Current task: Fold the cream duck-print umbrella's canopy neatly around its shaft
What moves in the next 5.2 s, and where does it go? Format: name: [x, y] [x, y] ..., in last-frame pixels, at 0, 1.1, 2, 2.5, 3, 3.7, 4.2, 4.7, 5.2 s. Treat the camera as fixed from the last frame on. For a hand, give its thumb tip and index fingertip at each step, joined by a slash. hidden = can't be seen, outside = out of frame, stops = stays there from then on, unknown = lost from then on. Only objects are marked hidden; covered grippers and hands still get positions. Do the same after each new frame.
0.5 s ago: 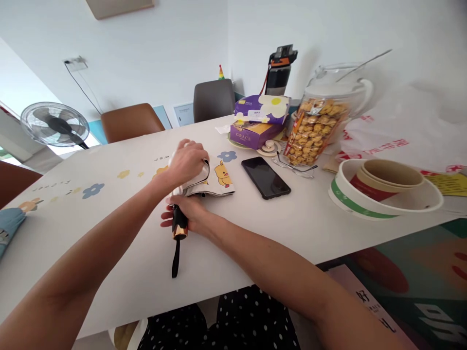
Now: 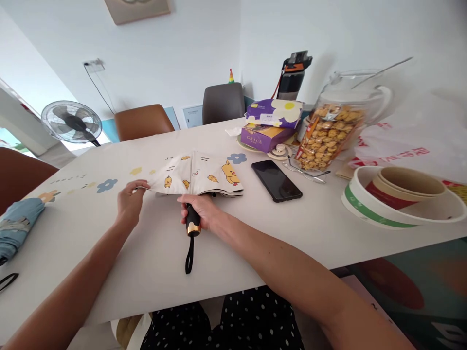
right hand: [178, 200]/[185, 201] [184, 196]/[189, 195] [166, 206]/[173, 206] [173, 196]/[181, 197] [186, 194]/[185, 198] [179, 198]/[181, 199] [176, 197]/[184, 198] [184, 188]/[189, 191] [185, 191]/[189, 192]

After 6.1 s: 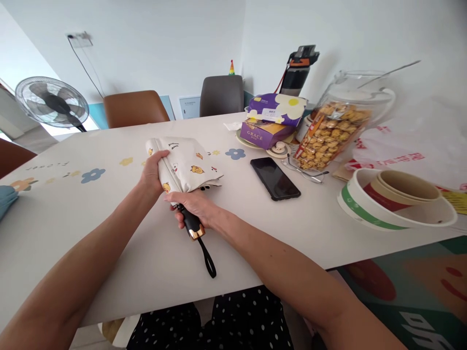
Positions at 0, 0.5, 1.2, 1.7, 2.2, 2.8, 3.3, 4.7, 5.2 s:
cream duck-print folding umbrella: [182, 175] [181, 175] [197, 174] [192, 180] [191, 180] [192, 178] [186, 176] [180, 180] [168, 181]
left hand: [170, 152]/[178, 154] [166, 146]/[173, 149] [155, 149]/[152, 142] [210, 182]/[213, 172] [202, 171]/[202, 178] [170, 153]/[169, 146] [120, 166]/[122, 146] [165, 152]/[169, 155] [142, 146]/[145, 146]
right hand: [163, 198]/[171, 197] [161, 202]/[169, 199] [174, 191]/[179, 192] [180, 189]/[178, 192] [176, 195]/[177, 197] [169, 198]/[176, 198] [170, 185]/[177, 190] [163, 205]/[171, 207] [154, 208]/[158, 210]

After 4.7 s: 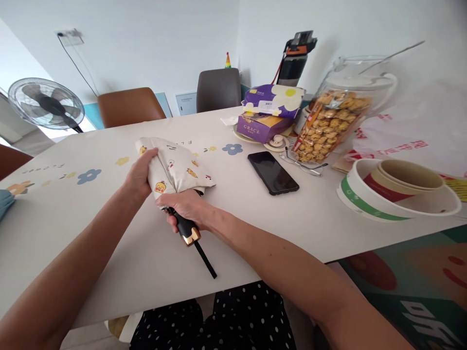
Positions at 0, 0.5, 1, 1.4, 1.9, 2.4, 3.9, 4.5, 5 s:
cream duck-print folding umbrella: [175, 178] [162, 179] [159, 173] [185, 176] [177, 181] [177, 178] [179, 170] [187, 170] [188, 168]
left hand: [159, 150]/[163, 153] [134, 144]/[138, 145] [126, 135]/[131, 135] [157, 148]/[152, 136] [196, 182]/[194, 165] [209, 178]/[206, 178] [140, 180]/[146, 177] [145, 179]/[150, 175] [186, 160]/[184, 162]
right hand: [157, 204]/[166, 205] [147, 207]/[153, 209] [151, 204]/[160, 206] [165, 196]/[174, 195] [160, 204]/[164, 201] [167, 193]/[170, 195] [168, 180]/[180, 185] [174, 182]/[183, 184] [172, 192]/[176, 192]

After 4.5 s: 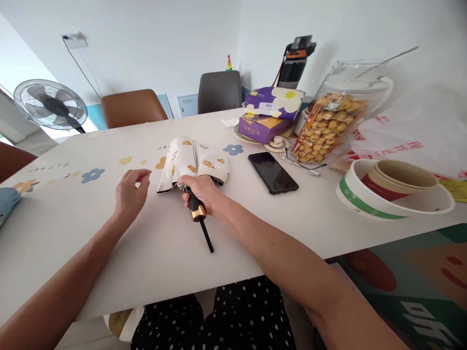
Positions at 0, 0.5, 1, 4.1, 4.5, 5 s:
cream duck-print folding umbrella: [190, 169] [191, 167] [170, 173] [197, 166] [192, 177] [188, 176]
left hand: [149, 178]/[153, 174] [189, 159]/[186, 162] [163, 145]/[168, 145] [168, 161]/[166, 154] [191, 168]/[193, 162] [207, 190]/[213, 175]
right hand: [178, 181]/[185, 182] [175, 190]/[179, 191] [156, 202]/[168, 204] [174, 177]/[178, 180] [166, 194]/[172, 194] [169, 187]/[169, 192]

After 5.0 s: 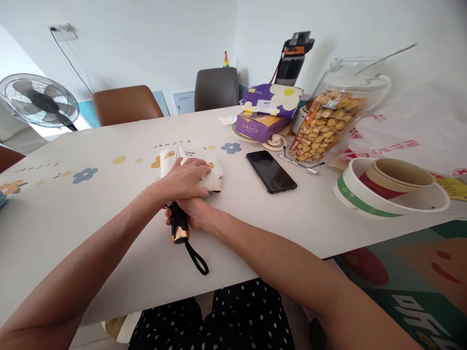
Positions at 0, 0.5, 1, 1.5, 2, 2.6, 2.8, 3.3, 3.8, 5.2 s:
cream duck-print folding umbrella: [185, 176] [187, 176] [185, 174] [179, 174] [178, 173] [184, 170] [181, 171] [188, 165] [179, 169] [150, 180]
left hand: [205, 190]/[212, 174] [206, 165]/[209, 167] [157, 145]/[157, 144] [140, 178]/[133, 171] [133, 185]/[140, 174] [141, 190]/[150, 185] [128, 187]/[136, 185] [139, 189]/[146, 184] [169, 160]/[170, 167] [111, 147]/[133, 141]
right hand: [166, 188]/[166, 192] [169, 186]/[169, 193] [161, 196]/[170, 195] [163, 182]/[169, 189] [161, 191]/[170, 192] [178, 165]/[178, 180] [177, 168]/[180, 181] [177, 171]/[181, 178] [159, 187]/[169, 192] [139, 208]/[143, 214]

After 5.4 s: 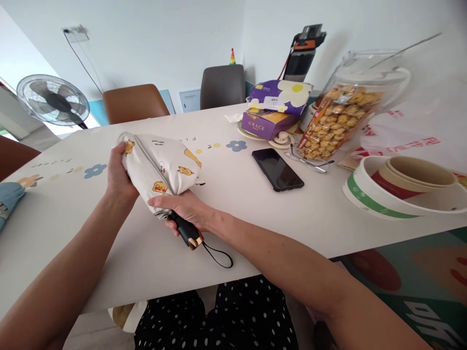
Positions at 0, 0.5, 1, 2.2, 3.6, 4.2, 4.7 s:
cream duck-print folding umbrella: [161, 175] [180, 175] [179, 175] [189, 175] [180, 172] [181, 172] [177, 169]
left hand: [126, 142]/[146, 142] [174, 166]/[174, 167] [169, 162]/[172, 169] [203, 178]/[201, 182] [150, 146]/[146, 147] [135, 142]/[134, 145] [137, 150]/[135, 150]
right hand: [148, 202]/[157, 204] [160, 194]/[168, 194] [155, 199]/[162, 201] unknown

